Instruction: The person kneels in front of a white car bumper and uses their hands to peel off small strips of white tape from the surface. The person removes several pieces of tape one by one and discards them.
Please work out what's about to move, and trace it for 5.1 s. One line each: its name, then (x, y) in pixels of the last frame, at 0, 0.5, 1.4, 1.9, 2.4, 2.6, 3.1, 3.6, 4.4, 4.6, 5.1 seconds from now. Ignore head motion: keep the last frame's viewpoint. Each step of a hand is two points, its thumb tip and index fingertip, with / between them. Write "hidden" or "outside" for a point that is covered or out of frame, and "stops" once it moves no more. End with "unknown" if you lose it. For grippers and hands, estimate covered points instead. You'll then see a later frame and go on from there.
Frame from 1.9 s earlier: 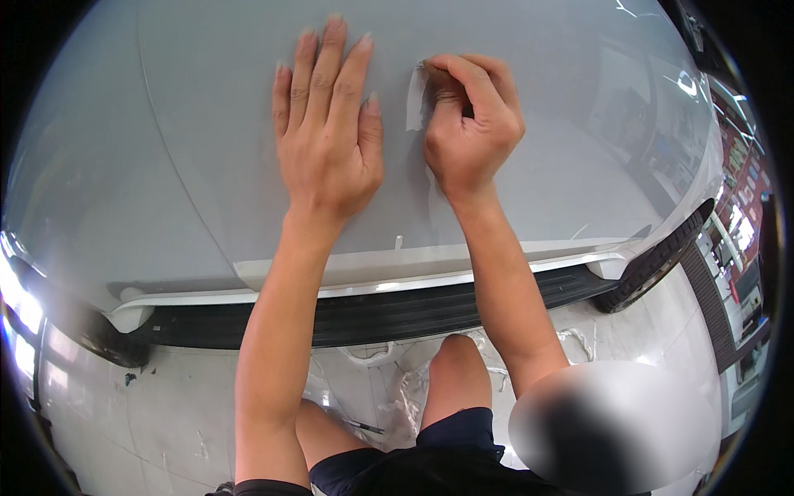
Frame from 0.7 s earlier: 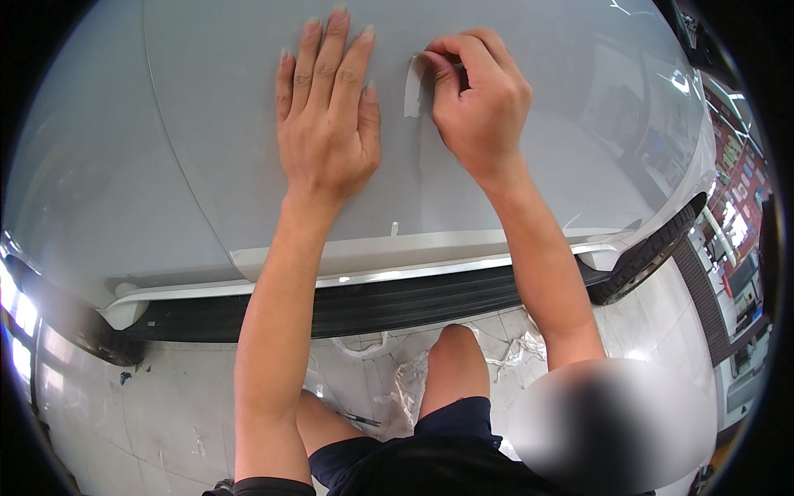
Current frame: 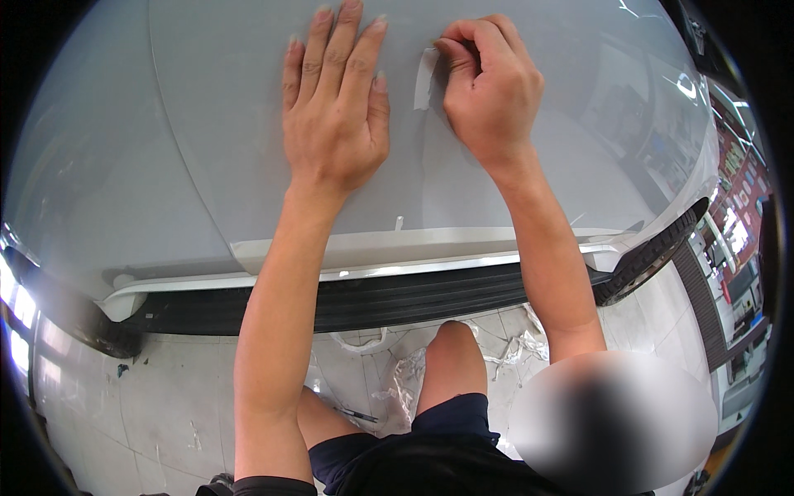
right hand: (452, 39)/(451, 39) (463, 46)/(451, 42) (475, 62)/(452, 47) (473, 58)/(447, 42) (470, 63)/(452, 47) (470, 60)/(453, 47) (472, 56)/(459, 48) (465, 59)/(459, 52) (447, 56)/(452, 52) (444, 49)/(449, 47) (447, 44)/(450, 44)

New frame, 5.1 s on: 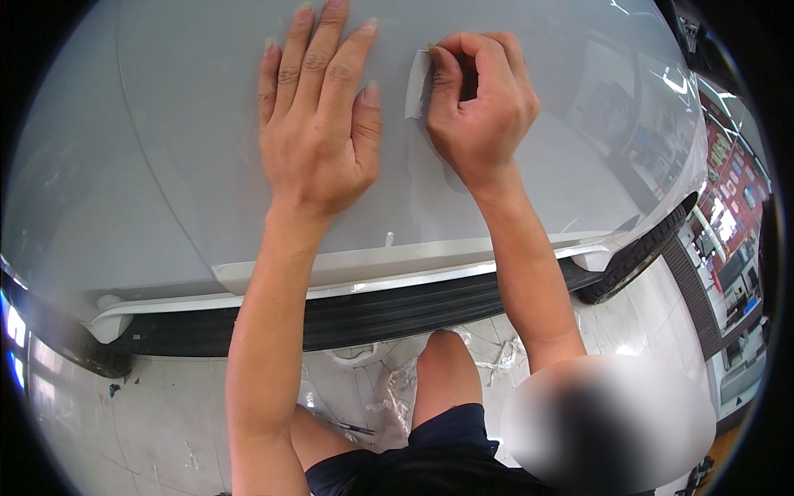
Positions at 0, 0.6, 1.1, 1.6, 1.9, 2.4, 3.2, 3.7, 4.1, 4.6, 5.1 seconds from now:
left hand: (354, 92)/(354, 28) (351, 96)/(358, 26) (408, 72)/(413, 48) (400, 39)/(404, 41) (403, 40)/(406, 43) (404, 38)/(404, 38) (399, 91)/(380, 80) (317, 68)/(303, 78) (314, 78)/(308, 88) stops
right hand: (440, 47)/(444, 46) (443, 43)/(451, 48) (441, 50)/(449, 51) (443, 46)/(446, 49) (451, 45)/(453, 48) (477, 49)/(476, 42) (451, 51)/(473, 58) (441, 54)/(449, 48) (431, 58)/(440, 51) (435, 53)/(434, 47) (443, 55)/(435, 51)

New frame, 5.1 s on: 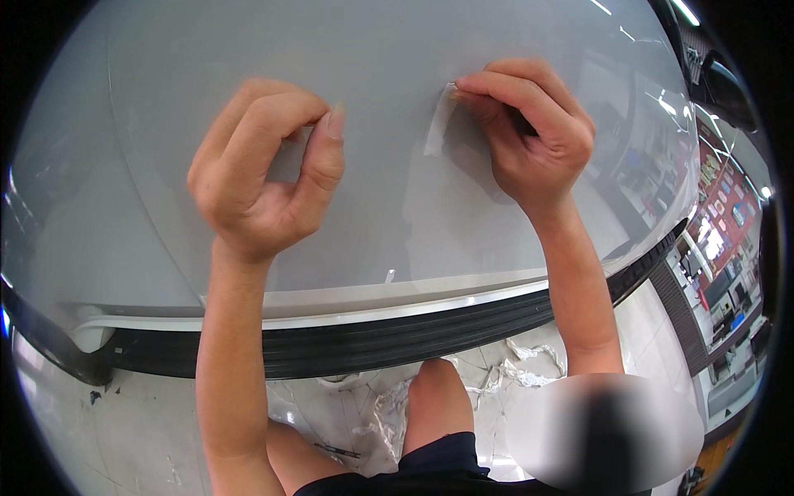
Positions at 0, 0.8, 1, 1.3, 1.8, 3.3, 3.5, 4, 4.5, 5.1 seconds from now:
left hand: (328, 109)/(322, 118) (327, 114)/(327, 118) (325, 114)/(326, 117) (333, 117)/(328, 125) (332, 116)/(330, 122) (329, 115)/(327, 126) (328, 115)/(325, 125) (327, 117)/(327, 125) (339, 117)/(335, 118) (255, 194)/(251, 194)
right hand: (470, 87)/(467, 84) (475, 83)/(467, 79) (476, 81)/(470, 79) (475, 82)/(470, 80) (474, 81)/(469, 81) (458, 66)/(470, 74) (466, 63)/(475, 69) (475, 85)/(482, 86) (469, 99)/(495, 113) (461, 148)/(471, 148)

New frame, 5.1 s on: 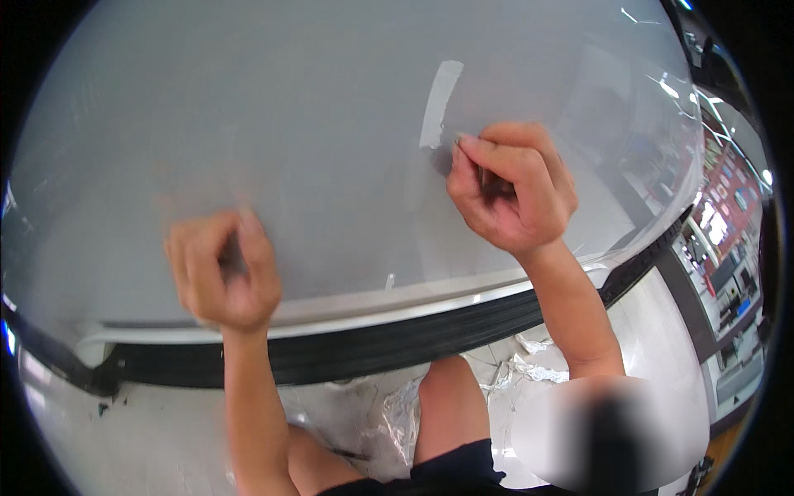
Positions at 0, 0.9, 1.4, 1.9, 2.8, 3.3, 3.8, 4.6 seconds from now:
left hand: (232, 203)/(228, 204) (243, 278)/(241, 244) (240, 276)/(237, 243) (236, 273)/(235, 241) (236, 260)/(235, 237) (230, 239)/(226, 225) (272, 211)/(256, 202) (398, 139)/(393, 139)
right hand: (460, 137)/(472, 137) (458, 168)/(465, 171) (459, 166)/(464, 169) (459, 166)/(465, 170) (456, 158)/(464, 164) (438, 148)/(447, 154) (462, 152)/(463, 149) (469, 148)/(481, 140)

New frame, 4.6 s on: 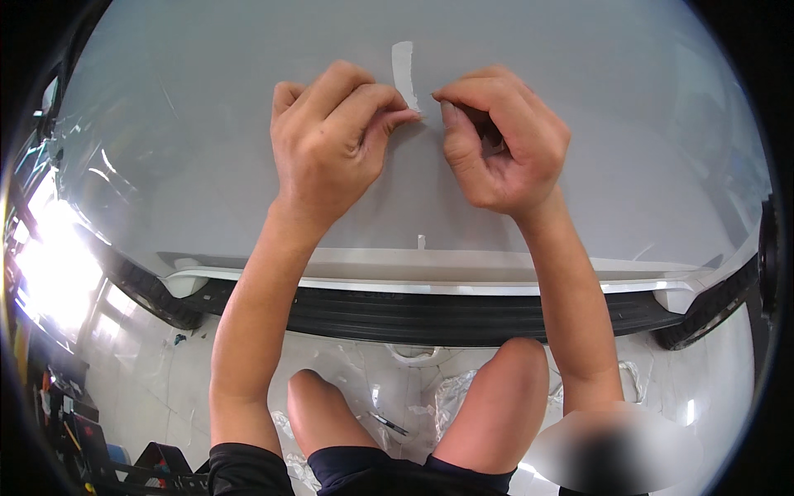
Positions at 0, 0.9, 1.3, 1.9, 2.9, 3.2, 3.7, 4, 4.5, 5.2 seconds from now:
left hand: (405, 111)/(393, 110) (385, 115)/(382, 105) (395, 103)/(388, 102) (392, 108)/(381, 93) (392, 118)/(367, 78) (398, 113)/(374, 81) (404, 102)/(383, 97) (403, 73)/(364, 55) (412, 103)/(380, 56) (427, 73)/(383, 50)
right hand: (453, 110)/(448, 99) (406, 302)/(405, 298) (404, 307)/(404, 303) (398, 305)/(397, 302) (397, 308)/(397, 304) (397, 305)/(396, 301) (397, 302)/(395, 296) (392, 305)/(392, 300) (394, 307)/(394, 302) (387, 315)/(387, 310)

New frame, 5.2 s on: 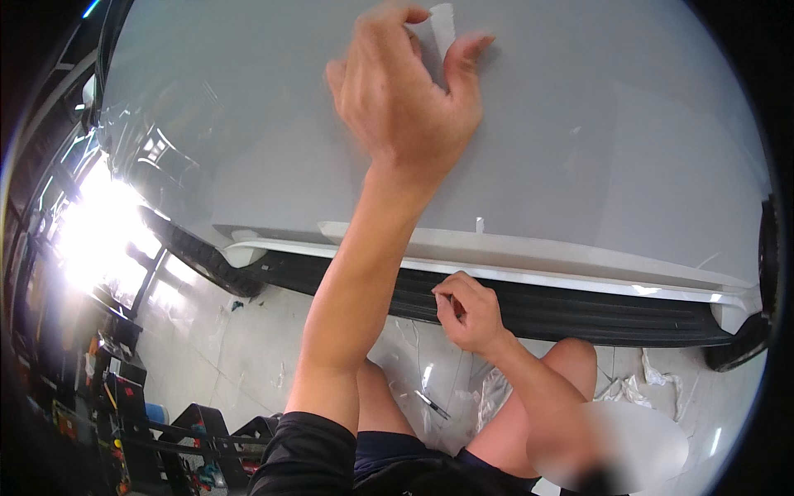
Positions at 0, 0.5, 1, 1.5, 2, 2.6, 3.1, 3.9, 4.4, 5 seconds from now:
left hand: (479, 41)/(426, 17) (471, 76)/(428, 31) (465, 59)/(428, 36) (418, 89)/(369, 57) (368, 100)/(333, 74) (380, 99)/(366, 78) (393, 111)/(381, 90) (394, 111)/(381, 91) (399, 110)/(385, 91) (464, 99)/(460, 74)
right hand: (441, 298)/(441, 292) (445, 294)/(445, 289) (447, 295)/(447, 289) (494, 209)/(502, 204) (472, 84)/(515, 77) (510, 66)/(529, 75) (491, 85)/(493, 77) (499, 77)/(490, 74) (504, 83)/(494, 79) (500, 86)/(496, 79)

